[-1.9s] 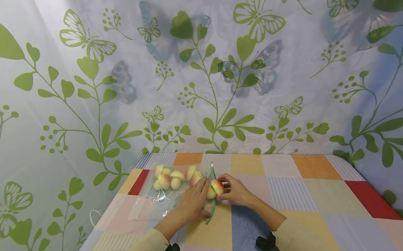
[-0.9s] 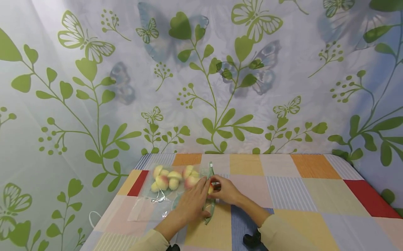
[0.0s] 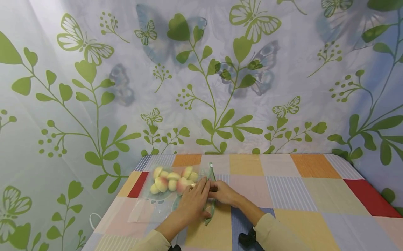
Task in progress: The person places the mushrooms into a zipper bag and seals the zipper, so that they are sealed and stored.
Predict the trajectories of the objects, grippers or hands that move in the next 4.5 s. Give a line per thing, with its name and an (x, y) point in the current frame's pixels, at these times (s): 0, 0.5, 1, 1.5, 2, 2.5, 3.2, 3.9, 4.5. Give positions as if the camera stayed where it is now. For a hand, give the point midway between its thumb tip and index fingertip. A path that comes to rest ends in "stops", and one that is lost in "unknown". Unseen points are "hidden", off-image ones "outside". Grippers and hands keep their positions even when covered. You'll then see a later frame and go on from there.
left hand: (213, 199) (213, 200) (215, 200) (215, 194) (212, 190) (212, 191) (211, 187) (208, 170) (205, 158)
right hand: (205, 192) (216, 187) (220, 180) (219, 177) (217, 177) (215, 177) stops

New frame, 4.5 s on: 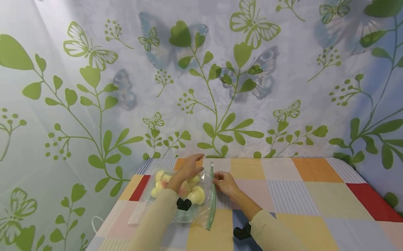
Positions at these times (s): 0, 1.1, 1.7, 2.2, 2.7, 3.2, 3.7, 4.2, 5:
right hand: (215, 179) (214, 179) (215, 179) (213, 168) (213, 166) (213, 167) (213, 168) (214, 173) (215, 177)

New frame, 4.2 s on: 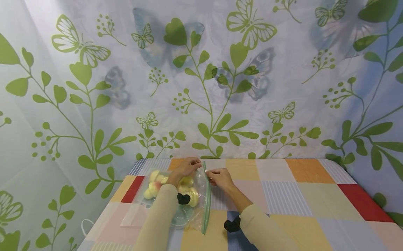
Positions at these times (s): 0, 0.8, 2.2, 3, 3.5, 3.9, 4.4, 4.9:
right hand: (209, 173) (210, 177) (211, 183) (210, 187) (210, 188) (211, 189) (210, 191) (211, 193)

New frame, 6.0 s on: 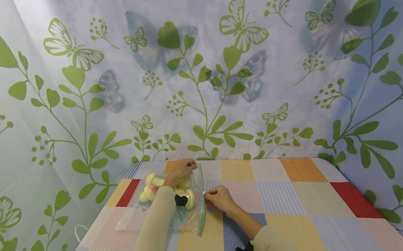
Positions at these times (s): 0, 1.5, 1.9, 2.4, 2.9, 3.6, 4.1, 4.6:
right hand: (206, 198) (205, 205) (205, 208) (205, 210) (205, 212) (205, 217) (205, 219) (206, 223)

